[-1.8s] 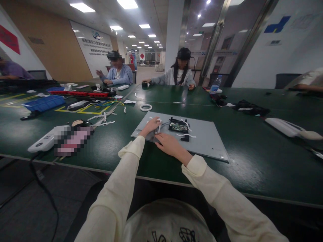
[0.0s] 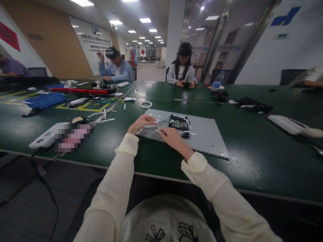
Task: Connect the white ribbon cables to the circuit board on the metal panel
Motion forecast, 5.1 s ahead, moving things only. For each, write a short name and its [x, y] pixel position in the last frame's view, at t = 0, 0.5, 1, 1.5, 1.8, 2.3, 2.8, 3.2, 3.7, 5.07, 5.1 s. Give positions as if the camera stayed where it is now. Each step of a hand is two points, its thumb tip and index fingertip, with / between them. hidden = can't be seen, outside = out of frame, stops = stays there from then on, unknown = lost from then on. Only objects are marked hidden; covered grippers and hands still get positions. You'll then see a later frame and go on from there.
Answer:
white tape strip: [157, 126] [158, 126] [159, 124] [170, 115] [167, 120] [161, 117] [158, 120] [159, 119] [161, 119] hidden hidden
left hand: [156, 124]/[156, 122] [158, 124]/[158, 122] [156, 119]/[157, 116] [156, 118]/[157, 114] [162, 123]/[165, 116] [162, 118]/[162, 120] [160, 115]/[160, 117] [160, 115]/[161, 116] [162, 122]/[163, 121] unknown
right hand: [159, 132]/[159, 132] [160, 127]/[160, 129] [161, 126]/[160, 127] [168, 118]/[167, 120] [164, 120]/[165, 121] [163, 122]/[161, 124] [159, 121]/[157, 123] [159, 125]/[159, 125] [165, 119]/[162, 122] [152, 136]/[150, 141] [152, 136]/[150, 141]

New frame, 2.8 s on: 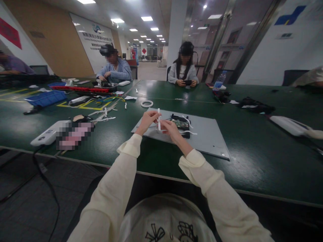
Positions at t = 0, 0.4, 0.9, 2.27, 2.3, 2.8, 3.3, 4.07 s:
left hand: [161, 114]/[161, 116] [161, 114]/[162, 116] [163, 121]/[164, 120] unknown
right hand: [160, 121]/[158, 123] [160, 124]/[159, 124] [166, 118]/[162, 121] [152, 135]/[151, 140] [152, 135]/[151, 140] [152, 137]/[150, 140] [152, 136]/[151, 140] [153, 134]/[150, 139]

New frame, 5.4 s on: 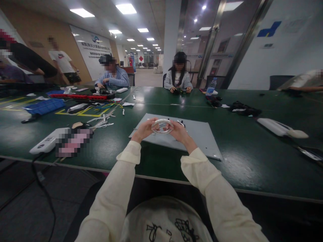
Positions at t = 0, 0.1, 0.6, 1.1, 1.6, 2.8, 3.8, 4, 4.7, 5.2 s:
white tape roll: [162, 126] [162, 126] [161, 130] [161, 126] [169, 119] [167, 122] [172, 122] stops
left hand: [157, 122]/[159, 123] [157, 123]/[158, 125] [159, 127]/[159, 131] [159, 124]/[160, 123] [161, 123]/[161, 119] [157, 121]/[160, 119] [151, 118]/[153, 118] stops
right hand: [170, 121]/[171, 127] [169, 122]/[171, 128] [165, 128]/[166, 132] [164, 127]/[163, 130] [164, 125]/[163, 123] [164, 125]/[163, 123] [169, 122]/[169, 123] stops

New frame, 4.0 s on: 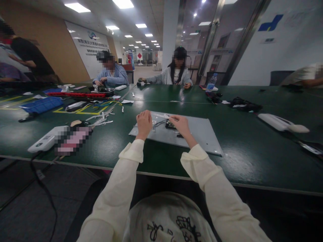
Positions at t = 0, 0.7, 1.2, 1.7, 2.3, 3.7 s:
left hand: [150, 114]/[152, 115] [150, 114]/[151, 116] [149, 114]/[150, 116] [148, 114]/[149, 115] [149, 114]/[150, 113] [163, 124]/[163, 125]

